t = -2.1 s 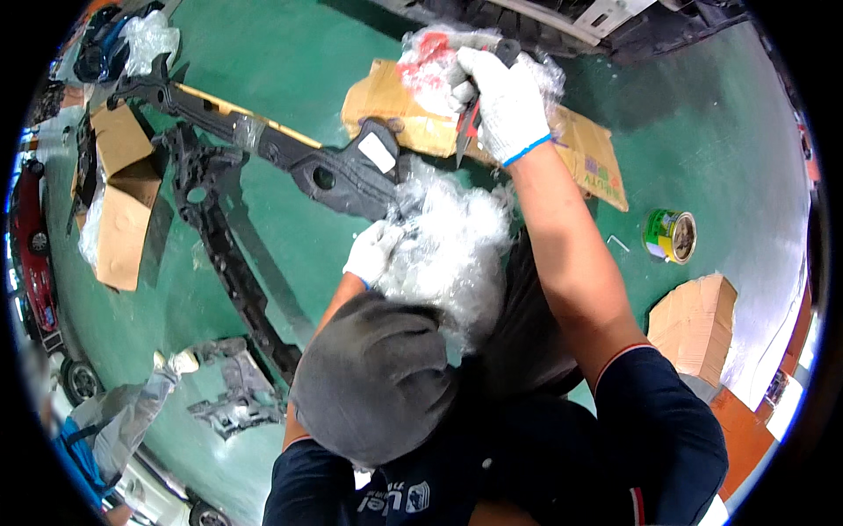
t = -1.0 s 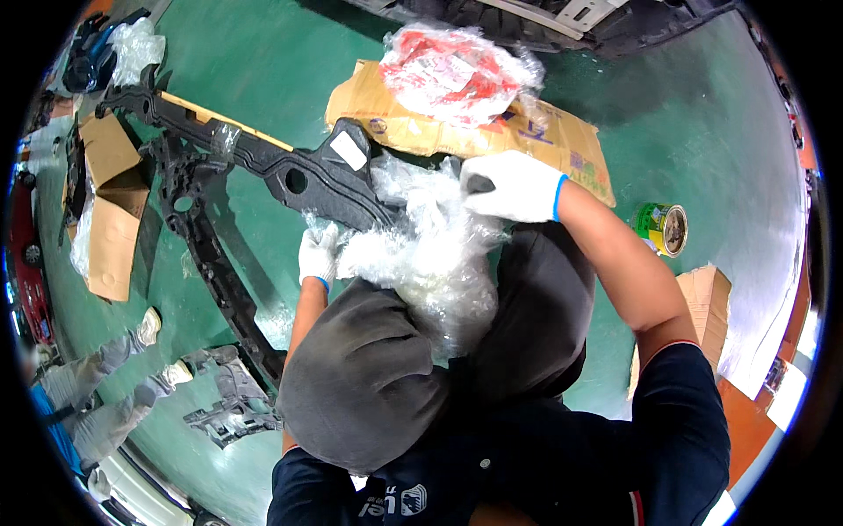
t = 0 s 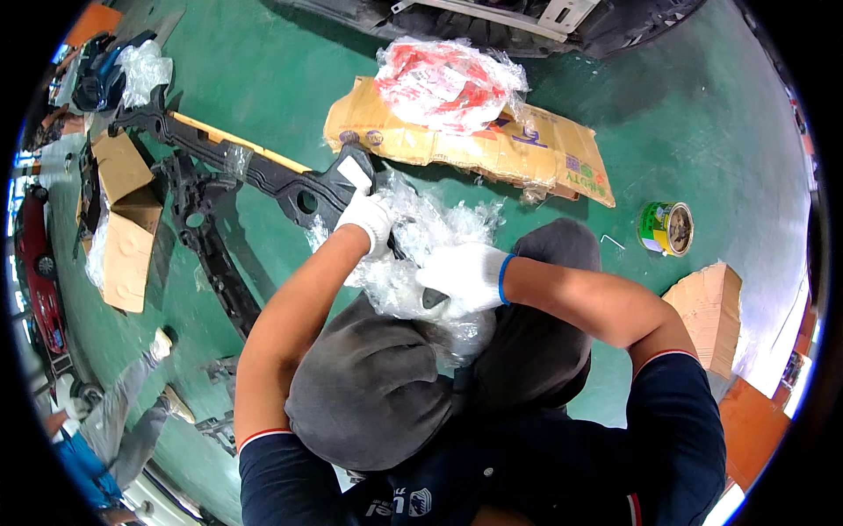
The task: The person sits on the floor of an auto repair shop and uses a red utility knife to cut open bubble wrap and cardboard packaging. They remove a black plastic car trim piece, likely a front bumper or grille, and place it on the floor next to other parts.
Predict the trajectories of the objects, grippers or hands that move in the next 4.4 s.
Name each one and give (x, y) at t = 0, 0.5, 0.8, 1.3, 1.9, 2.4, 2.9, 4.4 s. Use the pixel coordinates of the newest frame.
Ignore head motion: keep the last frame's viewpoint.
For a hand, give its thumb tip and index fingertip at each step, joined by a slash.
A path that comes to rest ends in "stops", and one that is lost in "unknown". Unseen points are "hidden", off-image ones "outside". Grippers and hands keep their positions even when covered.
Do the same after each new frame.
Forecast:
long black bumper trim piece: (238, 162) (201, 122) (183, 93) (170, 100) (162, 94) (175, 86) (195, 67) (220, 96)
red utility knife: (433, 297) (603, 268) (720, 253) (615, 301) (692, 366) (715, 372) (673, 372) (639, 358)
clear bubble wrap: (428, 263) (496, 223) (474, 180) (489, 163) (554, 212) (599, 210) (591, 209) (633, 237)
long wooden strip: (241, 143) (189, 100) (190, 104) (195, 115) (237, 199) (412, 181) (414, 157) (533, 217)
clear packing tape: (237, 162) (198, 121) (180, 93) (167, 101) (161, 94) (172, 86) (193, 67) (218, 96)
left hand: (384, 251)/(395, 213) (388, 164)/(407, 121) (362, 133)/(387, 68) (371, 130)/(368, 58) (369, 100)/(363, 35) (352, 96)/(354, 24) (400, 87)/outside (429, 104)/(428, 27)
right hand: (446, 310)/(429, 279) (600, 284)/(560, 222) (671, 283)/(689, 194) (578, 299)/(600, 267) (679, 346)/(694, 331) (719, 350)/(727, 329) (673, 352)/(680, 337) (638, 318)/(650, 293)

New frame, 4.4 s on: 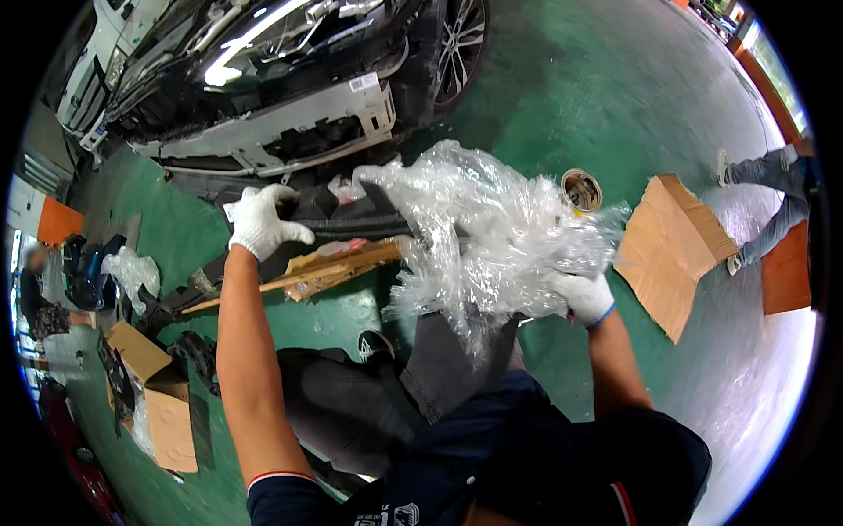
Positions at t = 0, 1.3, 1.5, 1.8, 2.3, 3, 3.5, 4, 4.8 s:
long black bumper trim piece: (205, 281) (207, 290) (208, 288) (201, 296) (205, 290) (276, 262) (265, 275) (271, 277) (286, 281)
red utility knife: (570, 313) (557, 197) (531, 225) (498, 259) hidden hidden (791, 258) (541, 284) (713, 309)
clear bubble wrap: (494, 237) (447, 237) (478, 239) (480, 246) (668, 108) (789, 225) (786, 255) (756, 269) (756, 269)
long wooden strip: (316, 275) (352, 268) (354, 268) (350, 268) (509, 161) (603, 220) (607, 271) (587, 246) (706, 254)
left hand: (314, 243)/(294, 197) (321, 251)/(303, 199) (317, 253)/(299, 201) (303, 255)/(283, 203) (302, 262)/(285, 209) (300, 252)/(281, 203) (305, 259)/(286, 208) (300, 275)/(283, 220) (294, 291)/(280, 236)
right hand: (542, 287)/(542, 262) (547, 203)/(550, 188) (529, 241)/(525, 221) (496, 262)/(499, 239) (682, 114)/(692, 103) (786, 272)/(794, 265) (784, 248)/(795, 247) (551, 249)/(544, 253) (718, 281)/(710, 285)

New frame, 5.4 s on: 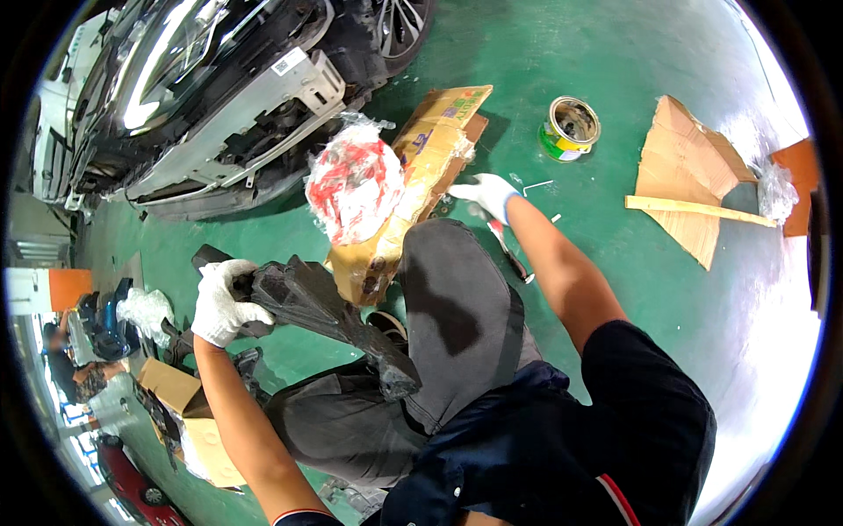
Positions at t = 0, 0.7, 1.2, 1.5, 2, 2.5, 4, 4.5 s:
long black bumper trim piece: (192, 338) (191, 338) (200, 339) (199, 354) (220, 348) (228, 342) (177, 299) (239, 293)
red utility knife: (494, 226) (491, 90) hidden hidden hidden hidden hidden (566, 54)
flattened printed cardboard packaging: (411, 184) (452, 125) (686, 15) (749, 190) stops
red and white plastic wrap bundle: (354, 181) (385, 97) (613, 136) (679, 164) (731, 195) stops
clear packing tape: hidden hidden hidden (199, 355) (219, 349) (228, 342) (177, 299) (243, 292)
left hand: (278, 319)/(249, 268) (277, 332)/(252, 279) (289, 310)/(267, 259) (309, 295)/(286, 246) (340, 289)/(320, 249) (236, 324)/(257, 336) (153, 302)/(168, 275) (153, 300)/(170, 271)
right hand: (455, 192)/(467, 197) (474, 44)/(478, 47) (724, 93)/(726, 97) (650, 163)/(647, 168) (447, 291)/(420, 279) (464, 311)/(439, 272) (564, 296)/(535, 266) outside

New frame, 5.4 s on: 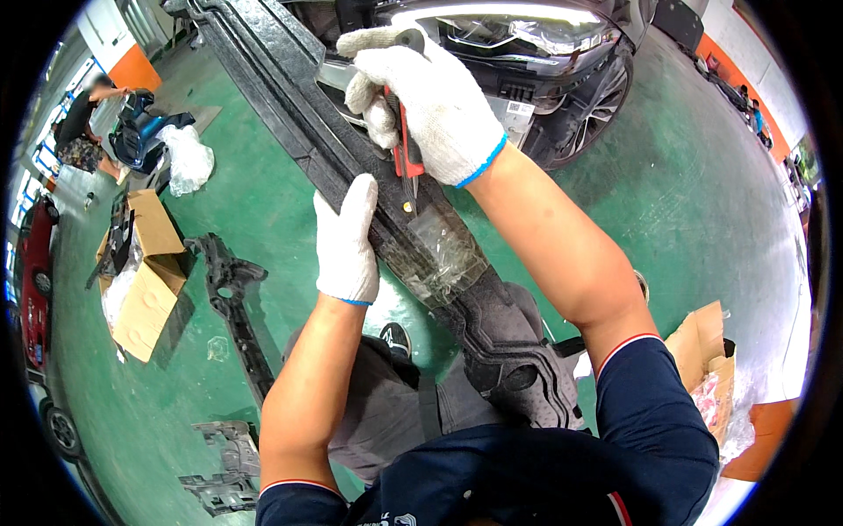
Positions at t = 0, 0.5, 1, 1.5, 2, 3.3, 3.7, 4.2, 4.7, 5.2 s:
long black bumper trim piece: (421, 243) (416, 240) (411, 239) (391, 237) (401, 231) (387, 235) (385, 230) (384, 233) (389, 230) (442, 241)
red utility knife: (406, 142) (401, 168) (412, 197) (415, 220) (405, 179) (437, 235) (455, 252) (491, 208) (473, 183) hidden
clear packing tape: (439, 260) (430, 256) (424, 251) (401, 249) (415, 244) (397, 250) (405, 240) (406, 237) (407, 230) (467, 270)
left hand: (359, 179)/(351, 156) (353, 178)/(346, 156) (352, 166)/(356, 151) (331, 162)/(342, 151) (344, 168)/(344, 154) (327, 164)/(333, 159) (328, 162)/(331, 157) (330, 163)/(333, 159) (333, 163)/(328, 157) (340, 193)/(365, 149)
right hand: (369, 60)/(350, 58) (350, 94)/(336, 97) (360, 127)/(344, 127) (356, 153)/(342, 157) (355, 109)/(339, 107) (394, 186)/(376, 179) (455, 265)/(429, 220) (462, 215)/(466, 194) (459, 190)/(465, 172) (453, 201)/(455, 195)

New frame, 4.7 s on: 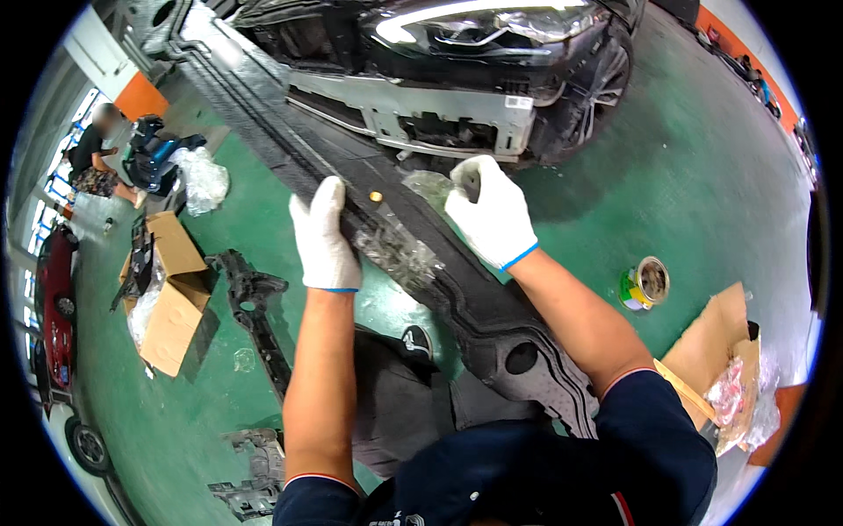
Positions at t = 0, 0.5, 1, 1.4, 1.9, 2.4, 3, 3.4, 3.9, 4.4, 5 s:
long black bumper trim piece: (390, 238) (472, 230) (477, 247) (492, 231) (443, 241) (473, 237) (312, 275) (355, 249) (387, 222) (310, 160) (329, 196)
red utility knife: (470, 184) hidden hidden hidden (496, 230) (577, 203) (455, 334) hidden hidden hidden hidden
clear packing tape: (408, 237) (478, 270) (381, 302) (436, 262) (417, 272) (427, 278) (303, 321) (340, 286) (291, 299) (355, 318) (427, 437)
left hand: (329, 180)/(325, 172) (334, 209)/(359, 162) (294, 245)/(384, 137) (361, 206)/(423, 178) (319, 203)/(391, 182) (332, 189)/(379, 175) (275, 232)/(291, 233) (270, 253)/(296, 253) (328, 297)/(329, 288) (365, 286)/(360, 283) (409, 426)/(412, 431)
right hand: (456, 193)/(462, 174) (458, 203)/(460, 196) (439, 236)/(428, 246) (421, 239)/(409, 250) (449, 208)/(450, 212) (522, 190)/(530, 168) (474, 377)/(461, 308) (457, 310)/(455, 280) (425, 248)/(424, 240) (308, 202)/(302, 185) (436, 241)/(440, 241)

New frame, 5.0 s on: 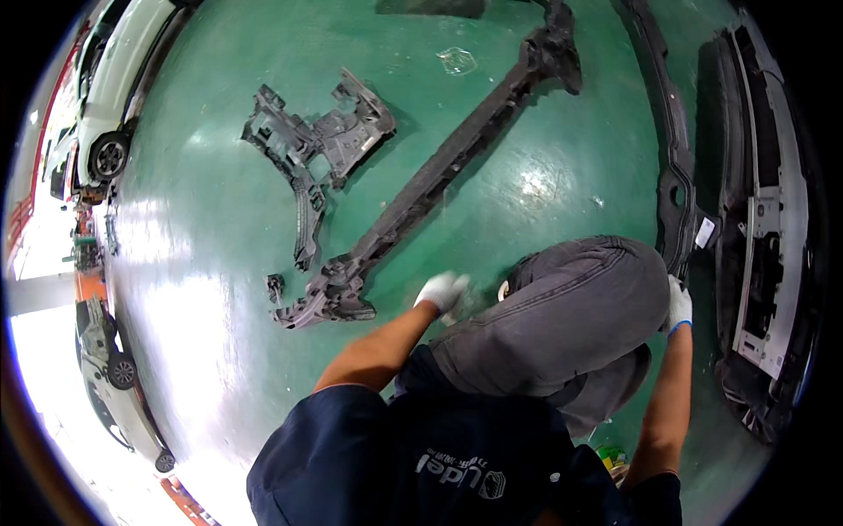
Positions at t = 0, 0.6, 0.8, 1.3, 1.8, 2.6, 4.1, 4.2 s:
red utility knife: hidden (622, 271) (602, 272) (605, 251) (598, 236) (598, 236) hidden hidden
clear packing tape: (461, 305) (444, 302) (464, 292) (533, 253) (627, 194) hidden hidden hidden
left hand: (470, 285)/(459, 284) (454, 288)/(444, 291) (475, 269)/(463, 272) (494, 241)/(480, 238) (650, 159)/(636, 177) outside unknown
right hand: (672, 273)/(668, 274) (626, 280)/(623, 283) (610, 279)/(603, 281) (608, 252)/(599, 257) (624, 230)/(616, 230) unknown

